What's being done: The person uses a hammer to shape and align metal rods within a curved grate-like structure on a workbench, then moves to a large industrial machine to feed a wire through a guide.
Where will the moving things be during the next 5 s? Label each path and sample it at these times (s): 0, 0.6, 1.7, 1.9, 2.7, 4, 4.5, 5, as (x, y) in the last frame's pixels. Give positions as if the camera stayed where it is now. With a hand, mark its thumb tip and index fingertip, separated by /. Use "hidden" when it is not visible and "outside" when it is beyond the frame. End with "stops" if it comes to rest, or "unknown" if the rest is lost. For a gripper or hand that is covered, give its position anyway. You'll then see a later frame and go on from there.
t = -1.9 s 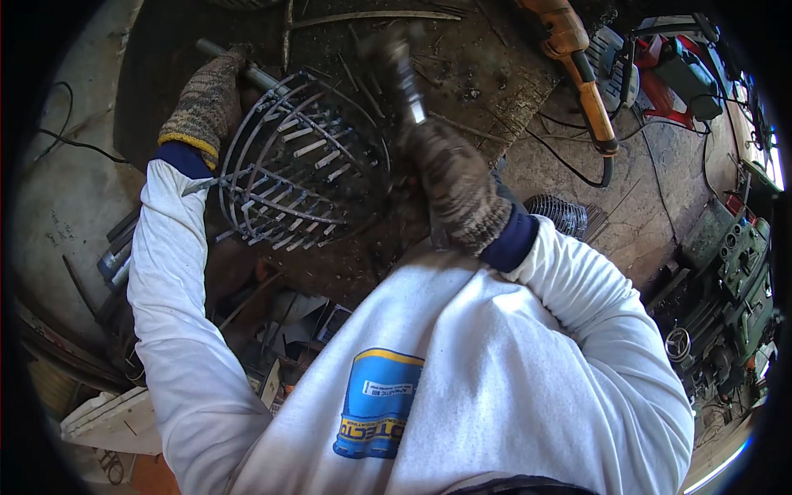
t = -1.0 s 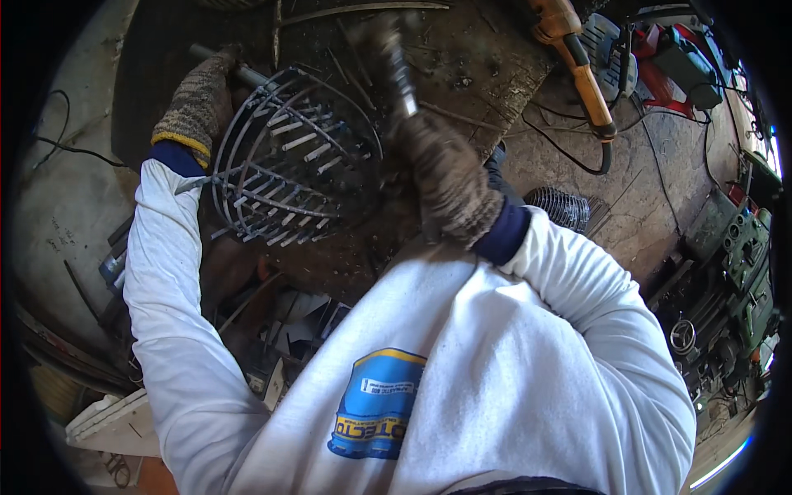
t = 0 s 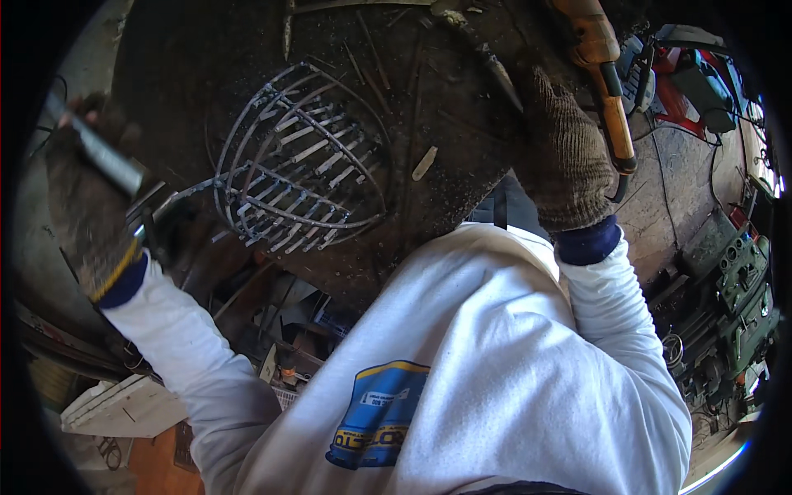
metal-handled hammer: (493, 64) (494, 90) (494, 90) (494, 90) (497, 52) (418, 98) stops
short gray metal pipe: (97, 148) (424, 219) (606, 164) (620, 163) (374, 263) (340, 284) (343, 278) (343, 274)
left hand: (65, 130)/(88, 104) (451, 281)/(417, 249) (408, 109)/(365, 93) (541, 208)/(521, 159) (388, 272)/(357, 275) (338, 278)/(317, 284) (338, 277)/(320, 284) (341, 271)/(319, 280)
right hand: (511, 121)/(524, 78) (495, 245)/(470, 181) (599, 186)/(566, 169) (612, 186)/(562, 142) (497, 80)/(483, 28) (440, 94)/(405, 80) (441, 77)/(425, 72) (441, 71)/(443, 66)

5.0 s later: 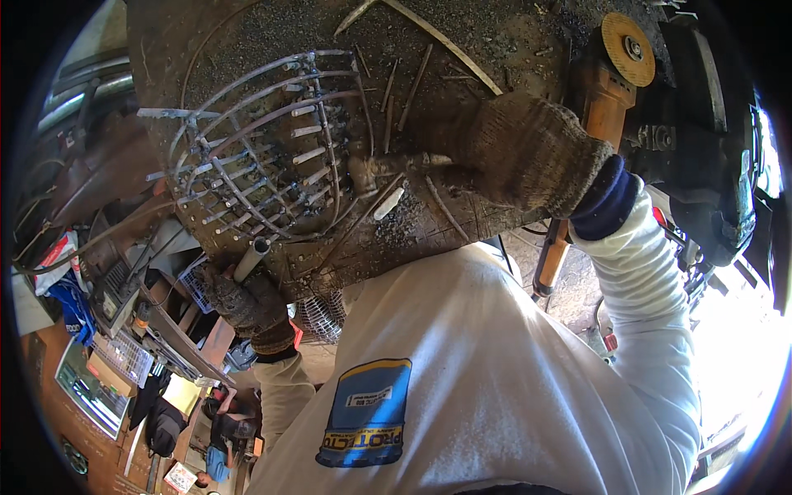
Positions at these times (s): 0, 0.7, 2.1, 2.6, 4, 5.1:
metal-handled hammer: (418, 161) (422, 146) (422, 167) (447, 150) (452, 55) (443, 78)
left hand: (246, 260)/(223, 260) (243, 265)/(224, 257) (242, 270)/(220, 259) (246, 271)/(227, 261) (249, 256)/(234, 248) (258, 265)/(227, 253)
right hand: (460, 152)/(460, 143) (453, 138)/(426, 117) (458, 144)/(444, 116) (482, 137)/(474, 118) (514, 95)/(483, 79) (479, 21)/(467, 10)

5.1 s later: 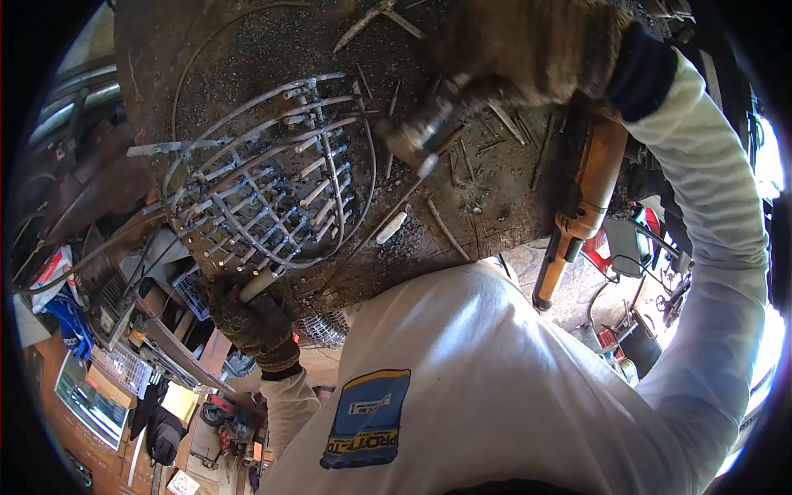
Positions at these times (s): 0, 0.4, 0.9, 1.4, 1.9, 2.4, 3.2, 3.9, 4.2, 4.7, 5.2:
metal-handled hammer: (448, 99) (486, 50) (526, 103) (534, 145) stops
short gray metal pipe: (257, 286) (258, 282) (257, 271) (249, 270) (256, 260) (264, 258) (267, 254) (258, 242) (251, 241) (259, 236) (167, 217)
left hand: (260, 287)/(228, 275) (252, 289)/(234, 278) (247, 288)/(229, 282) (248, 285)/(227, 281) (250, 277)/(227, 277) (251, 284)/(231, 277) (255, 284)/(233, 275) (253, 275)/(230, 271) (252, 273)/(225, 270) (252, 268)/(230, 261) (187, 248)/(164, 239)
right hand: (489, 42)/(476, 28) (535, 66)/(514, 38) (516, 150)/(531, 102) (489, 143)/(480, 97) (362, 89)/(352, 72) (377, 101)/(377, 69) (422, 127)/(434, 106) (435, 234)/(458, 191) (460, 239)/(482, 208) (458, 234)/(478, 202) (437, 280)/(462, 252)

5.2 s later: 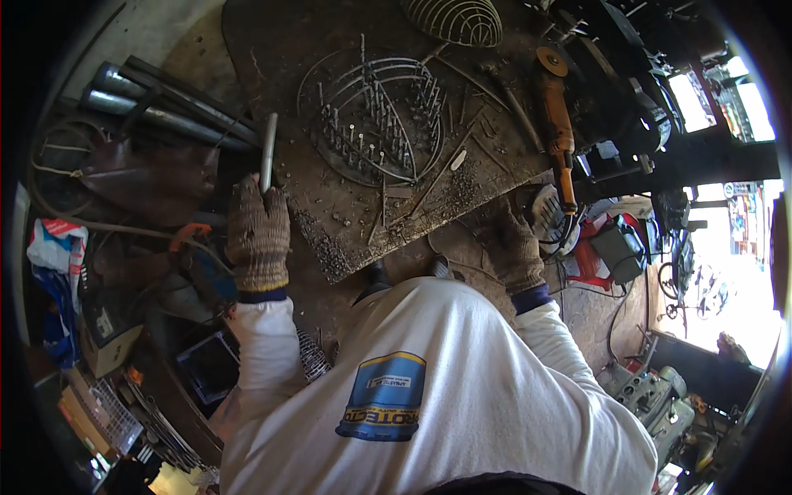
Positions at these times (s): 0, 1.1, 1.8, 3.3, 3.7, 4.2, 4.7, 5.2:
short gray metal pipe: (269, 155) (305, 70) (300, 64) (303, 70) (303, 70) (299, 78) stops
thin curved rusty rod: (316, 66) hidden hidden hidden hidden (392, 64) (393, 109) (380, 117)
left hand: (273, 191)/(251, 180) (294, 90)/(281, 81) (301, 89)/(289, 85) (299, 90)/(286, 78) (286, 87)/(282, 79) (311, 143)/(306, 116) (329, 159)/(324, 139) (320, 171)/(310, 158)
right hand: (488, 229)/(500, 202) (484, 280)/(492, 270) (479, 280)/(483, 273) (469, 283)/(476, 273) (467, 281)/(471, 275) (500, 178)/(513, 148) (457, 118)/(459, 103) (446, 116)/(445, 104)

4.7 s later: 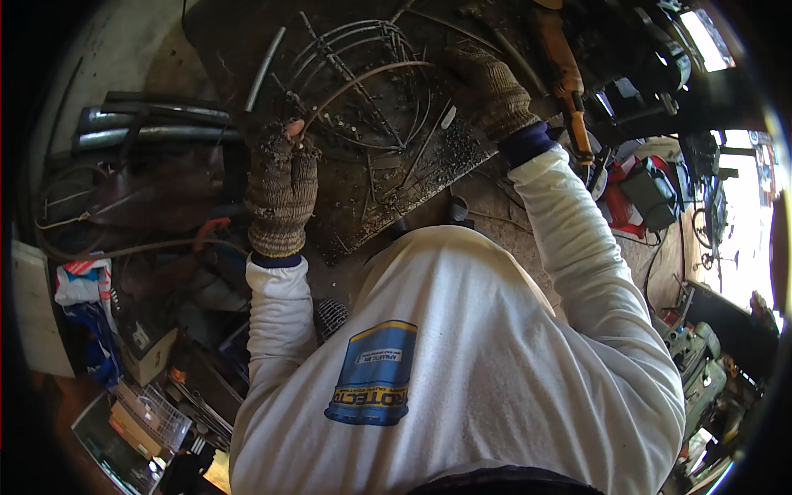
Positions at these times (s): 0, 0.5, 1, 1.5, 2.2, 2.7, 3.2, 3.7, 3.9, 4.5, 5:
thin curved rusty rod: (365, 77) (359, 86) (350, 89) (352, 89) (360, 78) (511, 7) (480, 29) (486, 37) hidden hidden hidden
left hand: (304, 146)/(295, 127) (306, 155)/(293, 144) (295, 168)/(290, 148) (287, 162)/(282, 140) (311, 148)/(296, 138) (304, 172)/(289, 157) (347, 182)/(343, 166) (351, 187)/(347, 171) (354, 193)/(349, 171) (548, 203)/(562, 192) (628, 266)/(638, 263)
right hand: (437, 72)/(439, 55) (430, 71)/(428, 57) (478, 67)/(474, 53) (451, 70)/(449, 48) (425, 69)/(425, 55) (523, 114)/(526, 101) (499, 107)/(500, 102) (515, 176)/(523, 159) (515, 258)/(525, 252) (531, 285)/(527, 285) (553, 339)/(542, 337)

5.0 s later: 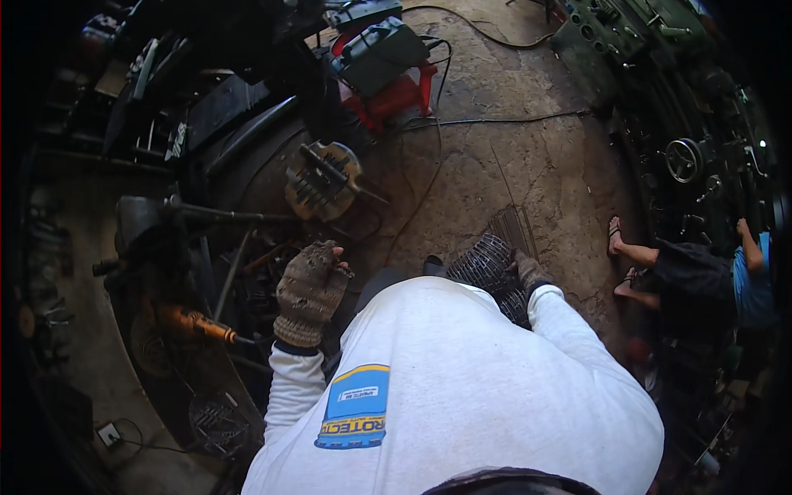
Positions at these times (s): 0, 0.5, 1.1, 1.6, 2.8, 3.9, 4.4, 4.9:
left hand: (339, 267)/(336, 249) (359, 266)/(352, 263) (427, 45)/(426, 41) outside outside outside outside (259, 52)/(261, 55)
right hand: (510, 251)/(506, 260) (521, 246)/(521, 256) (533, 156)/(536, 167) (556, 46)/(555, 51) outside outside outside outside

